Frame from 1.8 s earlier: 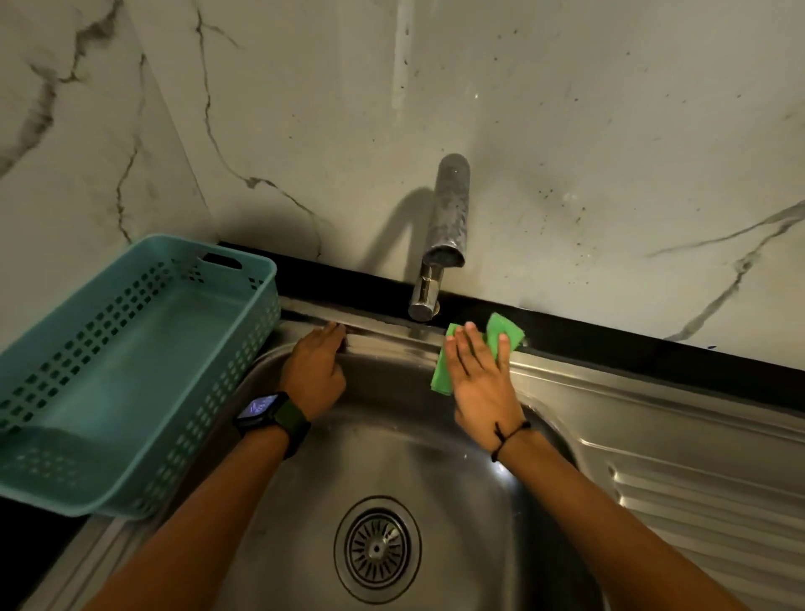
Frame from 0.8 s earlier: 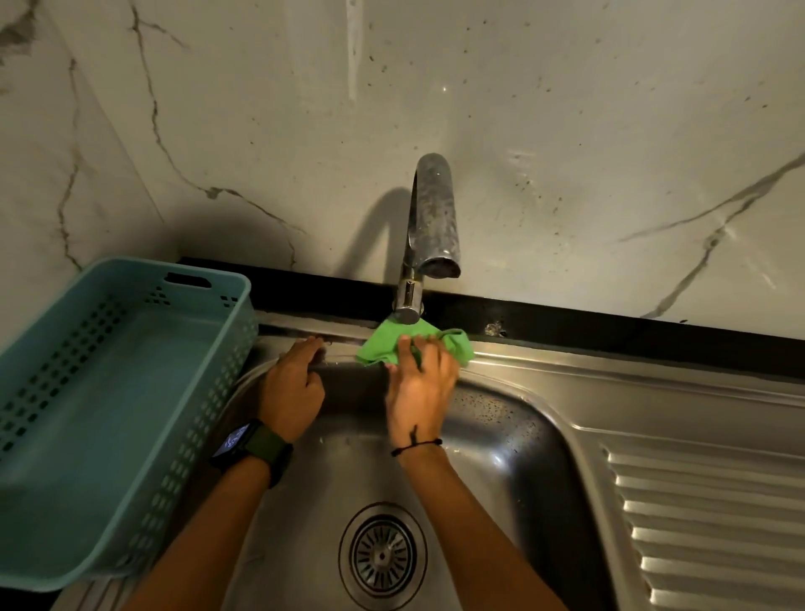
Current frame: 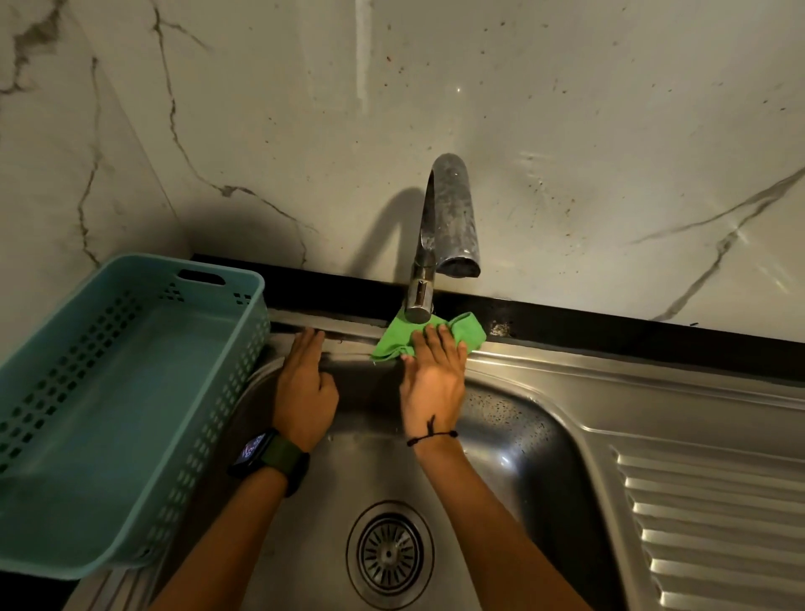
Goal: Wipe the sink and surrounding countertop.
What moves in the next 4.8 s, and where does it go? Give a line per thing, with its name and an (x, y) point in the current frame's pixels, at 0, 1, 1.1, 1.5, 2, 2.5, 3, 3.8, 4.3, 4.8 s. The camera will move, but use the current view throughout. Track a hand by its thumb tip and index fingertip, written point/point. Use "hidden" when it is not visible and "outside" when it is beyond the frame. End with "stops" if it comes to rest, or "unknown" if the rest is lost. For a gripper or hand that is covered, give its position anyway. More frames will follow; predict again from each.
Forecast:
green cleaning cloth: (428, 335) (359, 337) (336, 327) (305, 302) (305, 311) (310, 319) (371, 345) (355, 331) (467, 337) (606, 363)
left hand: (318, 373)/(316, 327) (291, 381)/(291, 335) (290, 385)/(291, 336) (288, 354)/(273, 321) (282, 359)/(271, 332) (289, 361)/(274, 332) (294, 358)/(279, 335) (365, 345)/(356, 324) (433, 358)/(429, 331) (567, 379)/(550, 350)
right hand: (410, 355)/(420, 334) (365, 376)/(350, 344) (335, 366)/(323, 340) (281, 355)/(264, 316) (290, 368)/(275, 322) (298, 371)/(284, 320) (363, 395)/(358, 336) (346, 381)/(345, 337) (426, 371)/(434, 337) (586, 388)/(589, 347)

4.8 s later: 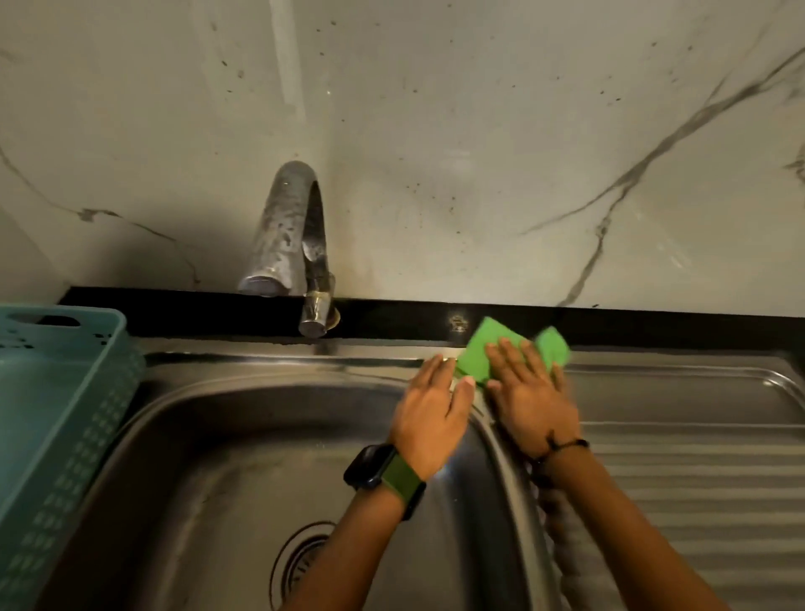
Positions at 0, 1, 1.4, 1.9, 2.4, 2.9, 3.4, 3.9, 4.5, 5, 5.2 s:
green cleaning cloth: (509, 353) (551, 378) (607, 376) (520, 373) (672, 383) (528, 376) (712, 387) (608, 392) (553, 383) (771, 404) (707, 406)
left hand: (464, 376)/(451, 347) (536, 391)/(494, 356) (541, 395)/(502, 359) (520, 391)/(494, 357) (534, 395)/(489, 356) (525, 391)/(491, 356) (537, 394)/(495, 358) (538, 397)/(497, 363) (538, 388)/(500, 361) (597, 418)/(565, 375) (591, 411)/(570, 376)
right hand: (493, 380)/(494, 339) (551, 425)/(533, 391) (608, 407)/(600, 392) (492, 411)/(490, 405) (663, 399)/(650, 369) (525, 411)/(514, 385) (709, 400)/(694, 378) (607, 419)/(590, 380) (545, 411)/(536, 395) (778, 422)/(761, 387) (695, 422)/(686, 399)

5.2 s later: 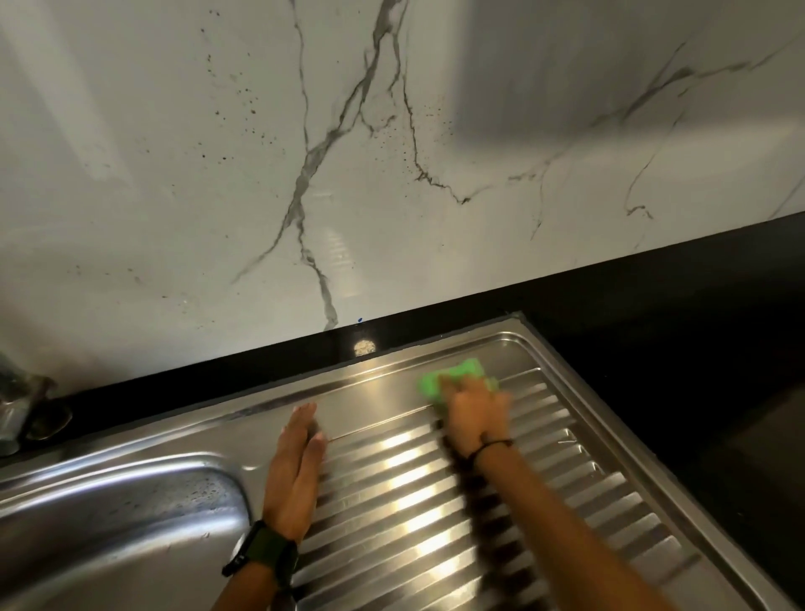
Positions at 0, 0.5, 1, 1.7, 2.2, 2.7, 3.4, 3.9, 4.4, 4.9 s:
green cleaning cloth: (455, 380) (524, 408) (358, 506) (507, 458) (505, 479) (371, 539) (463, 527) (533, 501) (407, 592) (591, 496)
left hand: (323, 428)/(313, 399) (339, 486)/(333, 455) (336, 516)/(335, 480) (339, 525)/(339, 488) (340, 532)/(343, 495) (335, 526)/(345, 496) (351, 548)/(360, 515) (377, 586)/(386, 554) (376, 599)/(393, 572) outside/(379, 593)
right hand: (446, 398)/(443, 379) (522, 425)/(507, 393) (333, 552)/(330, 509) (498, 475)/(488, 440) (506, 508)/(482, 461) outside/(332, 558) (444, 568)/(431, 511) (526, 537)/(508, 482) outside/(364, 591) (589, 519)/(562, 472)

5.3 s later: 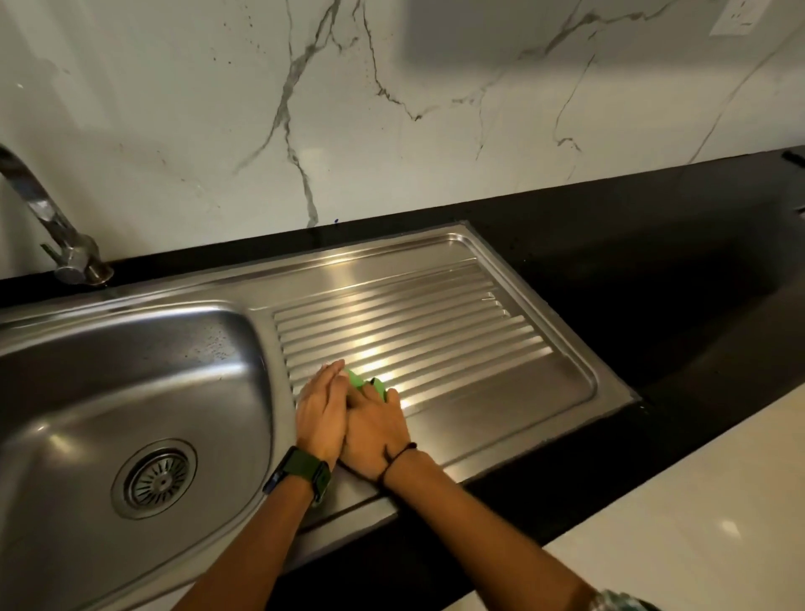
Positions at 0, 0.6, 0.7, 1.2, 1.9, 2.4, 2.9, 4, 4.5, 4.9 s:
green cleaning cloth: (365, 385) (507, 344) (460, 362) (460, 369) (373, 422) (546, 369) (307, 505) outside outside outside
left hand: (338, 373)/(346, 357) (350, 388)/(352, 370) (349, 390)/(353, 369) (368, 409)/(369, 384) (350, 428)/(339, 416) (357, 445)/(333, 430) (223, 507)/(201, 472) outside outside outside
right hand: (333, 428)/(330, 401) (496, 359)/(490, 332) (453, 379)/(446, 351) (459, 386)/(438, 358) (352, 469)/(348, 437) (560, 378)/(533, 360) (320, 521)/(288, 518) outside outside outside

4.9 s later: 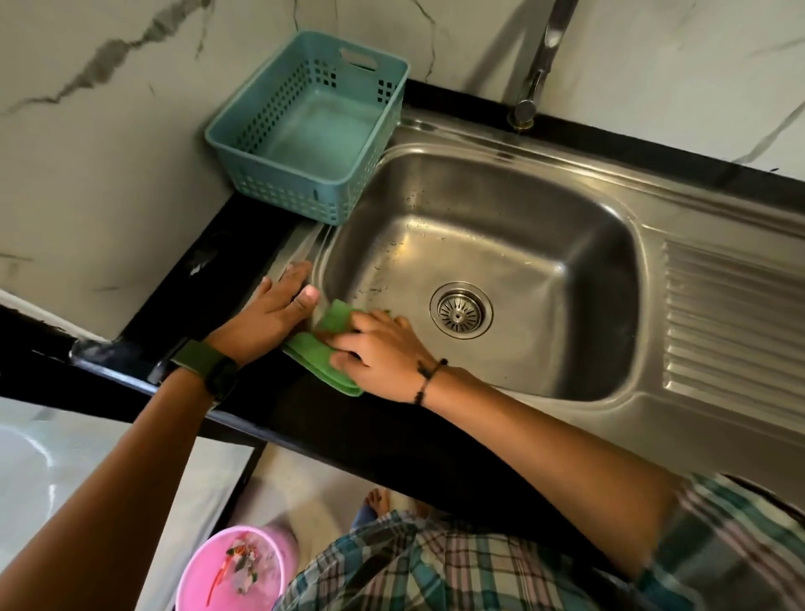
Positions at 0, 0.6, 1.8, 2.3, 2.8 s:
green cleaning cloth: (328, 349) (305, 269) (362, 345) (317, 299) (504, 393)
left hand: (315, 287)/(315, 259) (296, 269)/(304, 238) (314, 280)/(307, 246) (320, 284)/(310, 250) (353, 288)/(348, 272)
right hand: (330, 351)/(316, 333) (293, 313)/(283, 294) (389, 346)/(356, 333) (329, 322)/(314, 309) (519, 392)/(481, 378)

